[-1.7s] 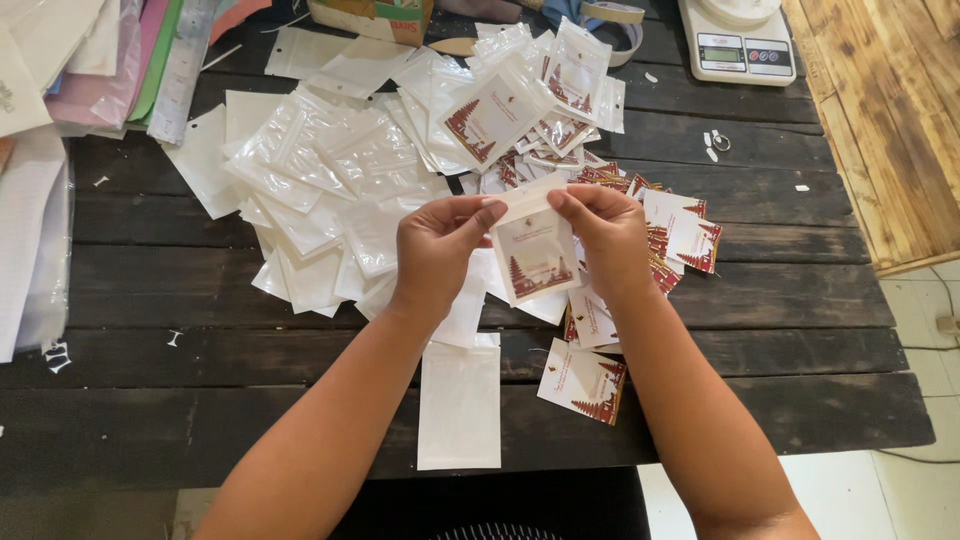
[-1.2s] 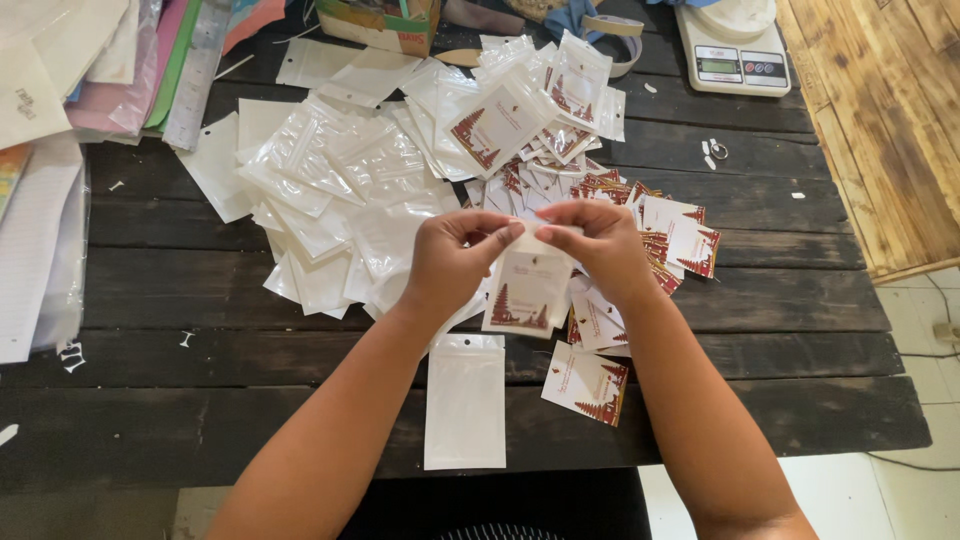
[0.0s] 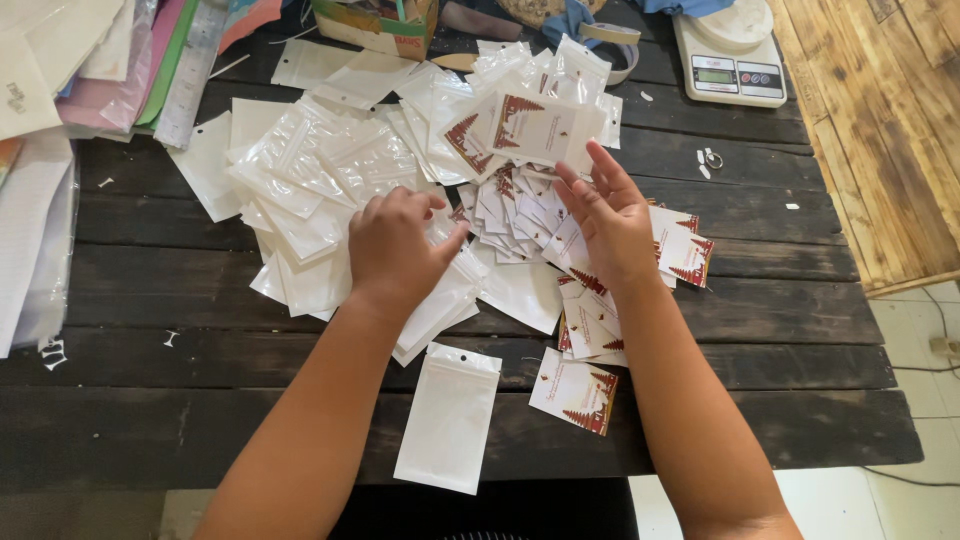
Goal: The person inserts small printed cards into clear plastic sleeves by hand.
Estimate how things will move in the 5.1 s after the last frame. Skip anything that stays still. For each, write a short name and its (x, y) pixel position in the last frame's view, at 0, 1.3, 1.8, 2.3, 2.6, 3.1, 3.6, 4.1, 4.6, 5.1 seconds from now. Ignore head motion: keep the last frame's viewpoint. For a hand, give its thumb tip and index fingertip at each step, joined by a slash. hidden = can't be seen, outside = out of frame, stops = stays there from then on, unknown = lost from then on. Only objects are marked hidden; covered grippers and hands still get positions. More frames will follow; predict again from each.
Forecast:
clear plastic sleeve: hidden (485, 186) (517, 197) (478, 207) (516, 224) (507, 240) (501, 247) (477, 214) (482, 217) (508, 262)
red and white printed card: hidden hidden hidden hidden hidden hidden hidden (583, 238) (585, 248) (549, 202)
left hand: (464, 227)/(439, 210) (520, 246)/(510, 213) (514, 233)/(516, 220) (506, 236)/(507, 232) (523, 278)/(527, 181) (511, 271)/(517, 198) (511, 267)/(516, 204) (498, 238)/(476, 167) (504, 248)/(479, 172) (537, 314)/(529, 223)
right hand: (579, 185)/(593, 143) (521, 226)/(527, 221) (510, 243)/(517, 231) (528, 224)/(541, 213) (535, 231)/(552, 210) (529, 245)/(510, 241) (512, 254)/(498, 246) (558, 224)/(567, 201) (564, 228)/(570, 209) (576, 196)/(580, 183)

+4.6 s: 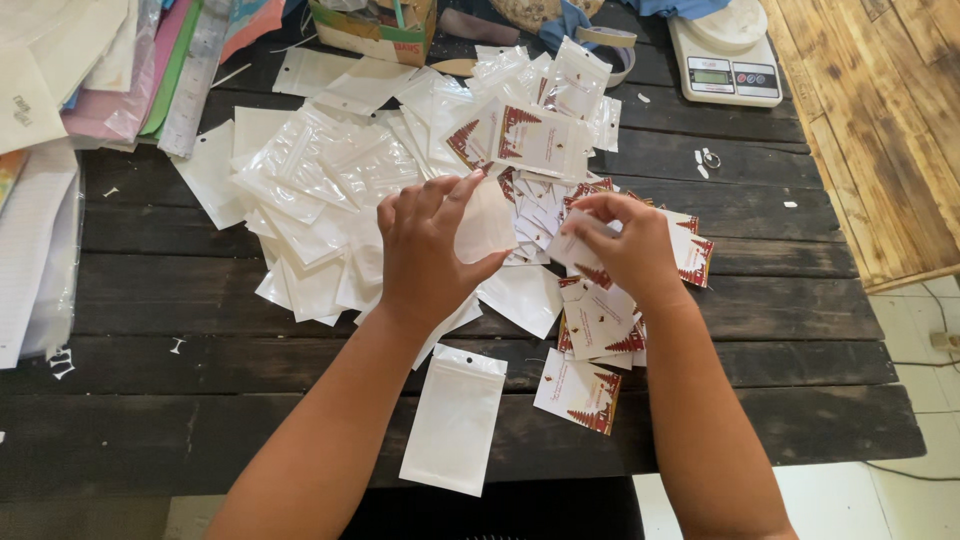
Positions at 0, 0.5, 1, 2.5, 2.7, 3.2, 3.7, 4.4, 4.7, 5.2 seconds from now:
clear plastic sleeve: (483, 220) (509, 264) (515, 280) (482, 231) (482, 232) (484, 237) (490, 254) stops
red and white printed card: (585, 249) (549, 204) (569, 236) (543, 216) (542, 224) (544, 239) (542, 253) (539, 248) stops
left hand: (505, 250)/(479, 176) (539, 315)/(530, 225) (539, 331)/(540, 251) (511, 269)/(483, 191) (506, 265)/(489, 194) (502, 275)/(494, 198) (511, 291)/(509, 214) (514, 288)/(506, 214) stops
right hand: (564, 230)/(569, 210) (576, 198)/(579, 185) (548, 234)/(554, 209) (550, 222)/(562, 183) (548, 231)/(554, 192) (539, 248)/(537, 210) (534, 261)/(527, 227) (542, 246)/(538, 217) (517, 275)/(537, 195) (511, 269)/(535, 188)

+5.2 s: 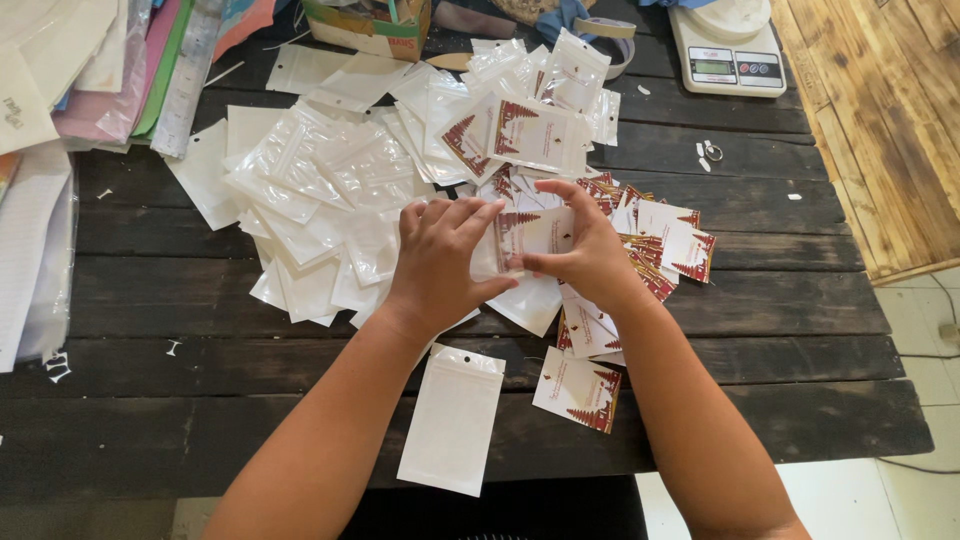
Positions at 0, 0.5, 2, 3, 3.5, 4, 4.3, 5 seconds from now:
clear plastic sleeve: (486, 245) (483, 248) (495, 238) (492, 215) (492, 215) (496, 220) (497, 220) (505, 229)
red and white printed card: (535, 240) (532, 245) (506, 238) (511, 218) (510, 218) (512, 220) (509, 221) (507, 229)
left hand: (511, 281)/(500, 206) (507, 285)/(503, 208) (509, 273)/(499, 199) (482, 218)/(464, 203) (479, 214)/(468, 201) (478, 213)/(467, 202) (480, 218)/(469, 204) (493, 223)/(482, 213)
right hand: (508, 266)/(533, 184) (539, 241)/(531, 218) (541, 233)/(536, 220) (558, 224)/(549, 205) (553, 221)/(553, 206) (553, 224)/(539, 207) (554, 226)/(547, 212) (538, 239)/(531, 220)

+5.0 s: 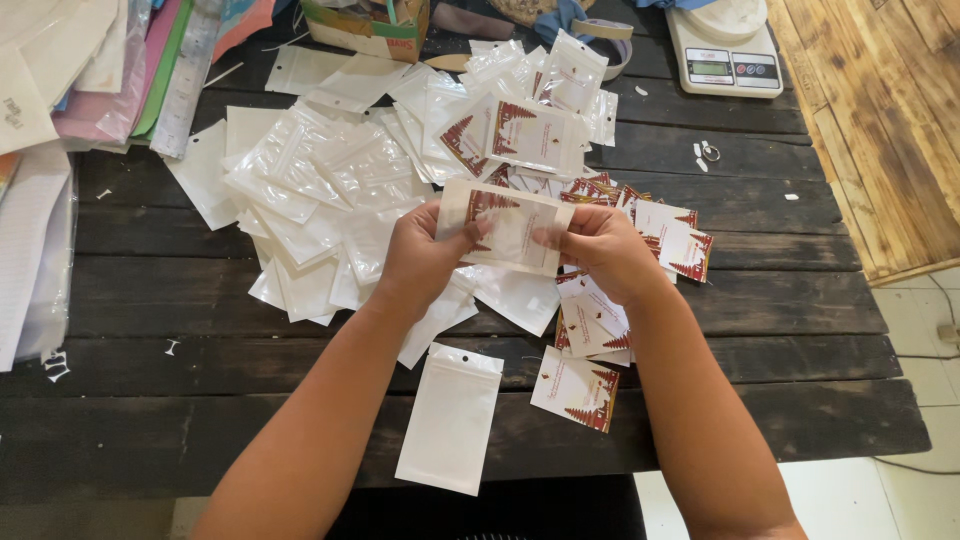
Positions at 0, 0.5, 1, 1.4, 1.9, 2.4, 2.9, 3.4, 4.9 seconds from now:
clear plastic sleeve: (504, 228) (509, 231) (516, 237) (509, 216) (549, 212) (515, 257) (520, 257) (508, 246) (562, 144)
red and white printed card: (506, 228) (503, 231) (502, 235) (495, 216) (542, 227) (519, 269) (523, 267) (508, 259) (553, 146)
left hand: (491, 222)/(481, 212) (492, 228)/(489, 217) (500, 232)/(499, 224) (476, 211)/(482, 207) (539, 274)/(533, 279) (513, 223)/(506, 221) (498, 220)/(503, 219) (484, 209)/(492, 210) (477, 337)/(474, 307)
right hand: (537, 238)/(530, 220) (533, 238)/(524, 223) (520, 246)/(519, 221) (561, 195)/(531, 208) (573, 186)/(563, 182) (517, 218)/(519, 237) (513, 213)/(515, 230) (539, 209)/(533, 205) (608, 169)/(625, 170)

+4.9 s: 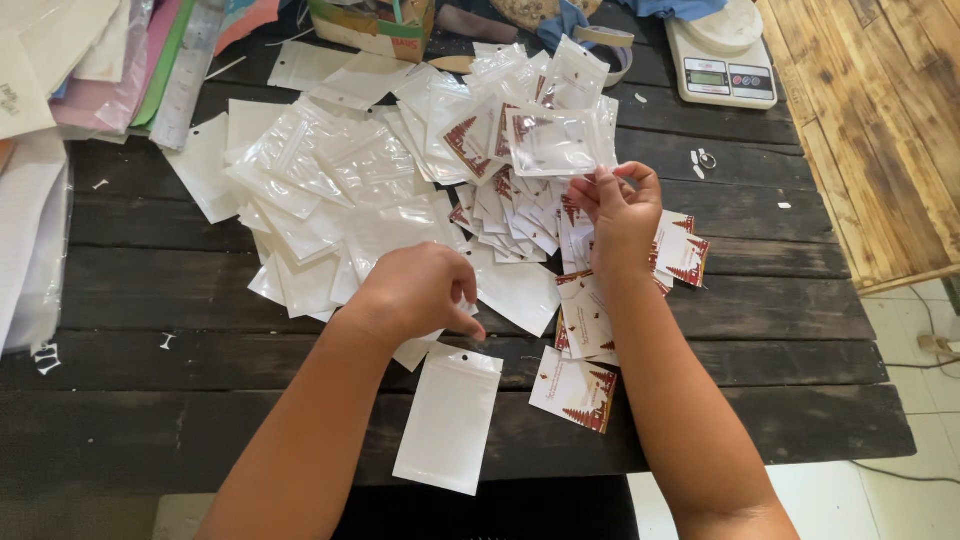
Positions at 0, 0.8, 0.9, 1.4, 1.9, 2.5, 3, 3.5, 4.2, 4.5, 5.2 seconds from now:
clear plastic sleeve: (559, 144) (553, 114) stops
red and white printed card: (550, 145) (546, 109) stops
clear plastic sleeve: (447, 418) (453, 423) (454, 422) (455, 411) (449, 409) (528, 247) (496, 213) (485, 200) (496, 209) (506, 233) (492, 248)
left hand: (473, 334)/(470, 304) (473, 389)/(481, 348) (471, 383)/(479, 349) (472, 373)/(480, 344) (467, 362)/(478, 348) (483, 229)/(485, 217) (498, 221)/(486, 216) (507, 228)/(490, 218) (511, 241)/(505, 228) (508, 268)/(527, 189) (515, 270)/(508, 217)
right hand: (604, 169)/(621, 171) (556, 179)/(561, 152) (557, 181)/(558, 157) (563, 194)/(552, 185) (560, 200)/(548, 193) (630, 179)/(628, 174) (484, 248)/(503, 210) (504, 235)/(507, 227) (514, 229)/(526, 218) (512, 235)/(519, 215) (533, 240)/(518, 229)

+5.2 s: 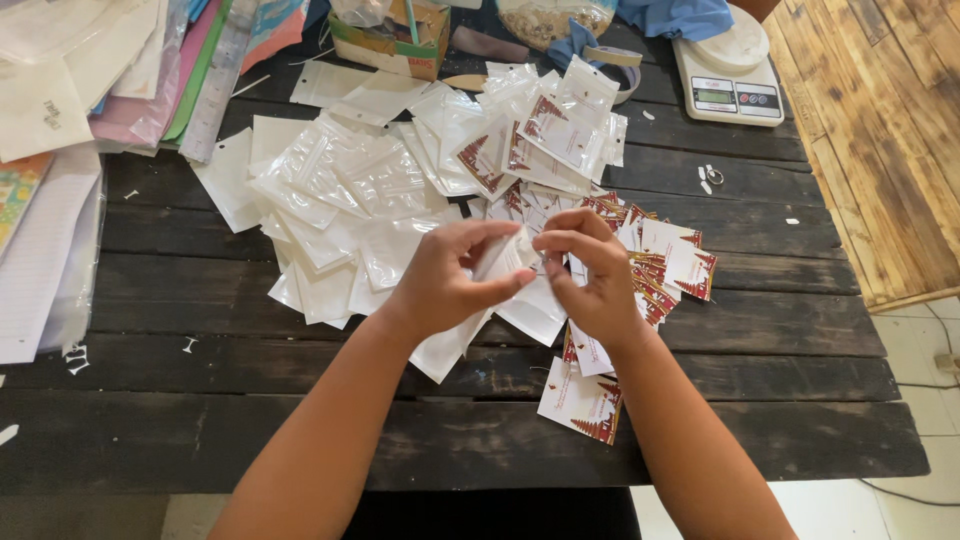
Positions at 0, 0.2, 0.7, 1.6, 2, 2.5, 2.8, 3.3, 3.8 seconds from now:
clear plastic sleeve: (506, 262) (477, 307) (486, 294) (471, 208) (469, 210) (478, 201) (480, 202) (461, 185) (439, 172)
left hand: (527, 285)/(520, 233) (517, 251)/(529, 266) (487, 226)/(520, 263) (526, 233)/(527, 206) (446, 195)/(446, 206) (419, 174)/(452, 173) (536, 290)/(515, 184) (517, 253)/(492, 185) (490, 216)/(474, 188)
right hand: (545, 255)/(530, 245) (513, 275)/(525, 264) (508, 280)/(511, 271) (549, 248)/(520, 211) (534, 252)/(514, 206) (543, 246)/(519, 204) (570, 244)/(521, 212) (569, 231)/(541, 213) (561, 244)/(578, 219)

